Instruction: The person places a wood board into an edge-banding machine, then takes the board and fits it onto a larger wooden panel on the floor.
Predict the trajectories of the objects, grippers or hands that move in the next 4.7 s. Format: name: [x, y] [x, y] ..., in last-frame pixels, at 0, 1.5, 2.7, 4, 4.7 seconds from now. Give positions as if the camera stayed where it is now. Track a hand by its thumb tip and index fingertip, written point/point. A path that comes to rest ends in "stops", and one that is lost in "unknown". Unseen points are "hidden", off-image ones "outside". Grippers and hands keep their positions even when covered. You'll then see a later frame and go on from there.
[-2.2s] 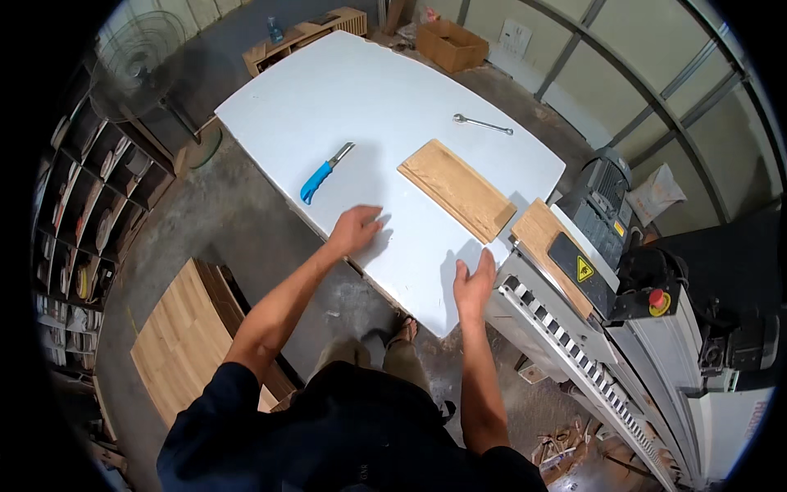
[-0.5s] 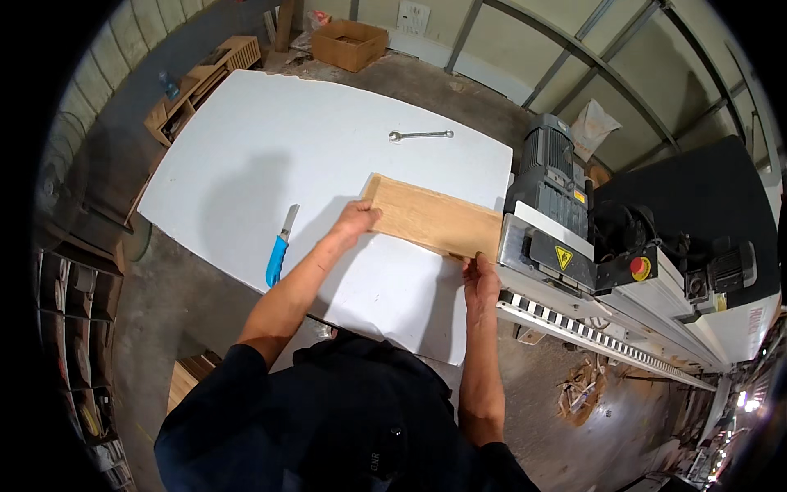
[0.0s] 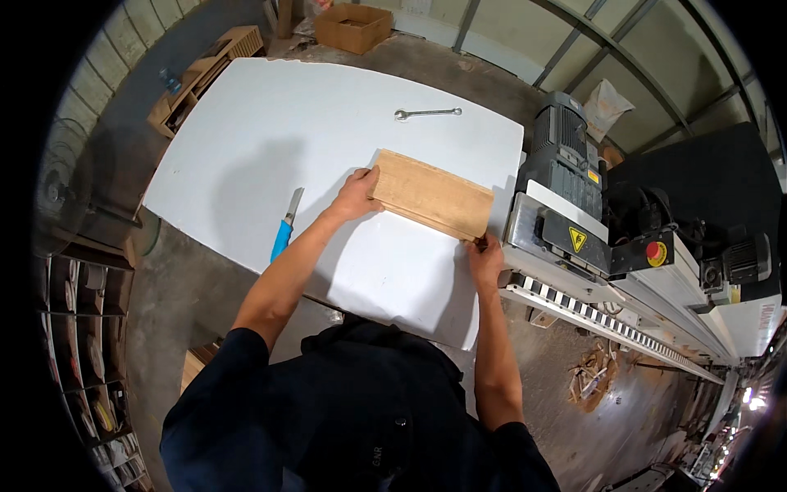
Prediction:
light wood-grain board: [432, 194] [426, 200] [428, 198] [443, 196] [419, 174]
left hand: [380, 209]/[378, 168] [370, 211]/[369, 180] [375, 216]/[370, 180] [396, 196]/[393, 183] [396, 186]/[393, 181]
right hand: [468, 242]/[475, 234] [477, 245]/[477, 242] [472, 249]/[478, 246] [484, 244]/[495, 241] [447, 243]/[454, 239]

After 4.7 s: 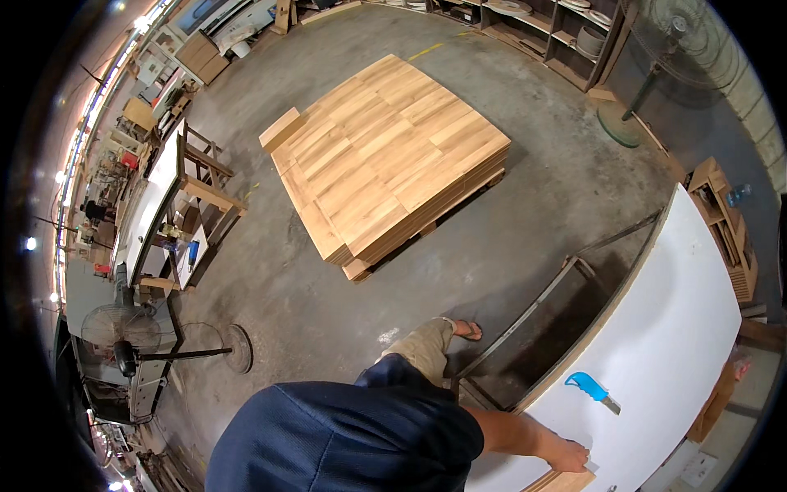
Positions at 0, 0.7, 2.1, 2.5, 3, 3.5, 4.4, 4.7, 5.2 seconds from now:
light wood-grain board: [566, 483] [560, 485] outside outside outside [539, 487] [540, 482] stops
left hand: [570, 469]/[575, 466] [566, 470]/[571, 467] [564, 465]/[568, 463] [568, 472]/[574, 467] [555, 473]/[561, 471] [558, 442]/[578, 448] [563, 435]/[585, 446] [560, 436]/[584, 446] [553, 430]/[583, 436]
right hand: [499, 477]/[498, 481] [502, 469]/[501, 472] [500, 472]/[500, 475] [501, 476]/[500, 479] outside outside outside outside outside

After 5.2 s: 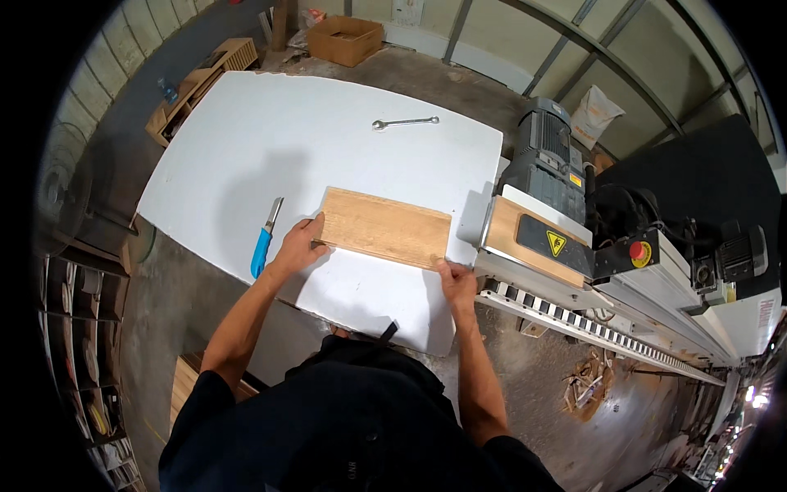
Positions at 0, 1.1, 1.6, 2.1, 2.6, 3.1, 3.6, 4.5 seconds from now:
light wood-grain board: [529, 246] [390, 226] stops
left hand: [328, 251]/[322, 216] [328, 227]/[321, 207] [331, 243]/[326, 212] [330, 241]/[326, 210] [330, 245]/[326, 210] [329, 220]/[323, 208] stops
right hand: [442, 261]/[445, 270] [455, 264]/[466, 263] [438, 268]/[447, 262] [438, 267]/[448, 261] [436, 270]/[447, 266] [443, 257]/[443, 261] [443, 256]/[444, 259] [441, 257]/[453, 247]

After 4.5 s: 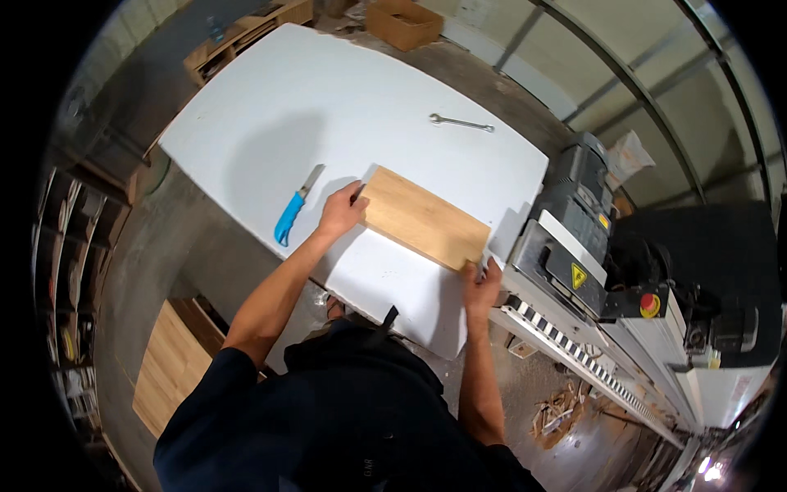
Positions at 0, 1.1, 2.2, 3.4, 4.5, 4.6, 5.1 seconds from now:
light wood-grain board: [424, 218] [418, 221] [418, 216] [406, 216] hidden hidden hidden
light wood-grain board: hidden hidden [619, 343] [619, 343] [418, 217] stops
left hand: [361, 201]/[355, 184] [404, 211]/[396, 178] [380, 196]/[378, 167] [484, 236]/[479, 223] [351, 195]/[350, 178] [374, 202]/[373, 176] [400, 219]/[397, 186]
right hand: [465, 262]/[478, 255] [431, 231]/[465, 214] [458, 245]/[457, 244] [460, 257]/[458, 254] [436, 270]/[452, 256] [419, 247]/[441, 228] [443, 238]/[477, 228]

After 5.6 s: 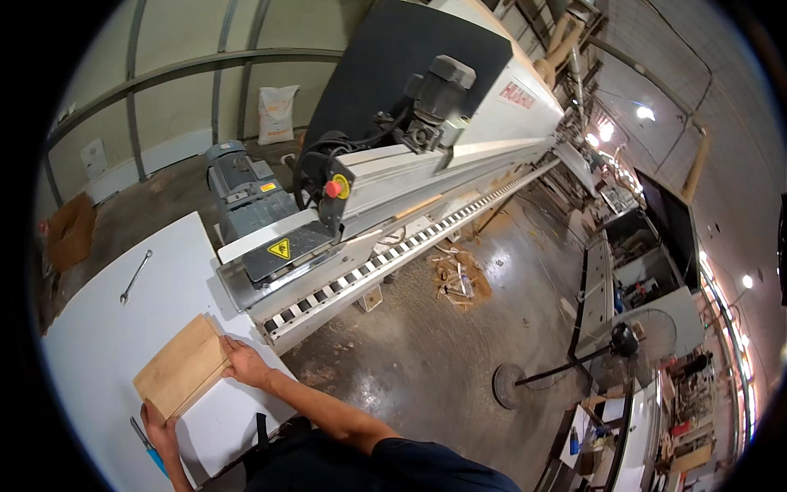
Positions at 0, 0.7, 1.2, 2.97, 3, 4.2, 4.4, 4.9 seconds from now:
light wood-grain board: [418, 205] [418, 205] [418, 205] [185, 371] [186, 371] [190, 367] [189, 368] [196, 364]
left hand: [171, 421]/[145, 400] [175, 417]/[153, 396] [206, 361]/[192, 346] [169, 394]/[148, 384] [173, 390]/[150, 379] [172, 386]/[144, 380] [177, 381]/[149, 374] [179, 379]/[151, 371]
right hand: [228, 371]/[226, 335] [236, 367]/[232, 339] [246, 358]/[245, 343] [184, 393]/[175, 360] [180, 392]/[171, 358] [207, 350]/[207, 323] [201, 363]/[197, 329] [227, 335]/[230, 323]

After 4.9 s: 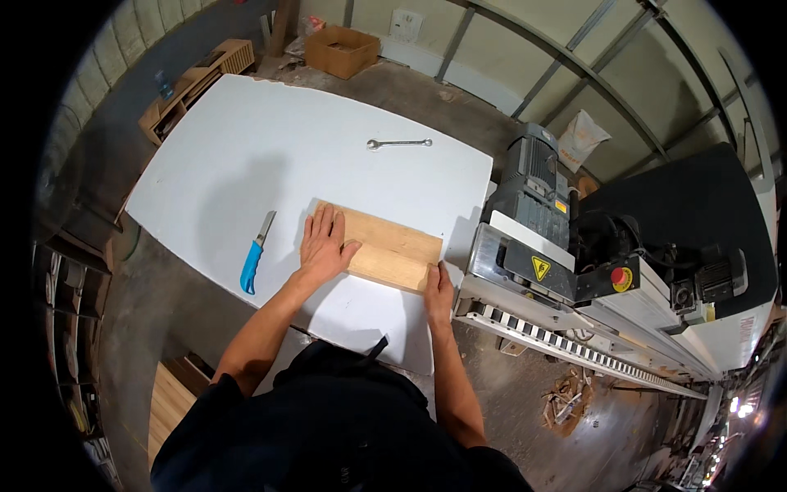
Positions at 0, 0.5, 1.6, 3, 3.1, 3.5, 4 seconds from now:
light wood-grain board: hidden hidden [565, 306] [379, 250] [373, 251] [371, 248] [366, 250]
left hand: [361, 245]/[343, 212] [331, 234]/[324, 224] [460, 284]/[463, 246] [309, 237]/[315, 224] [302, 234]/[298, 217] [334, 238]/[319, 224] [328, 230]/[320, 227]
right hand: [437, 268]/[444, 261] [432, 269]/[432, 264] [435, 280]/[429, 274] [437, 305]/[441, 294] [438, 302]/[448, 289] [379, 252]/[411, 230] [421, 250]/[426, 257]

